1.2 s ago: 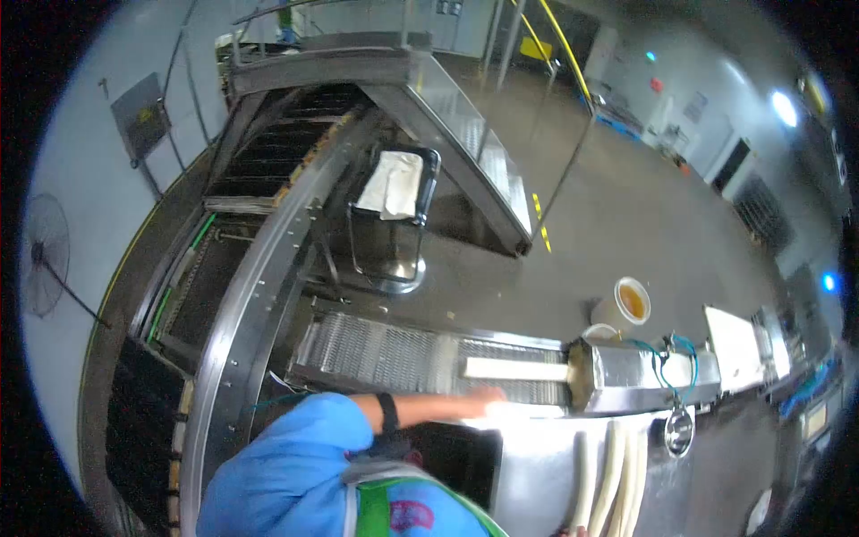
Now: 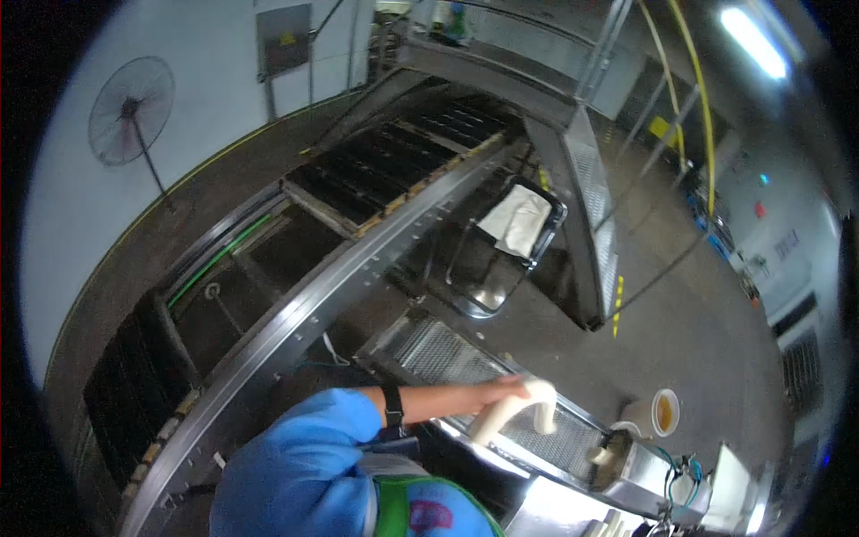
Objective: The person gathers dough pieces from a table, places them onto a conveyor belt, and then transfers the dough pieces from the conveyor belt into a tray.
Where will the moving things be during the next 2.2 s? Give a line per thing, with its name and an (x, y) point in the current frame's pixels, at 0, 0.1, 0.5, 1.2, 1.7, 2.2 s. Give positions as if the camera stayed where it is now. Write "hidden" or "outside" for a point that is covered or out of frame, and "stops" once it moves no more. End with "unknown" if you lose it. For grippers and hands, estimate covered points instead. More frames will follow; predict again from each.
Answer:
long white dough log: hidden hidden (299, 198) (257, 239) (220, 259) (224, 260)
long white dough log: hidden hidden hidden (497, 473) (295, 225) (253, 244)

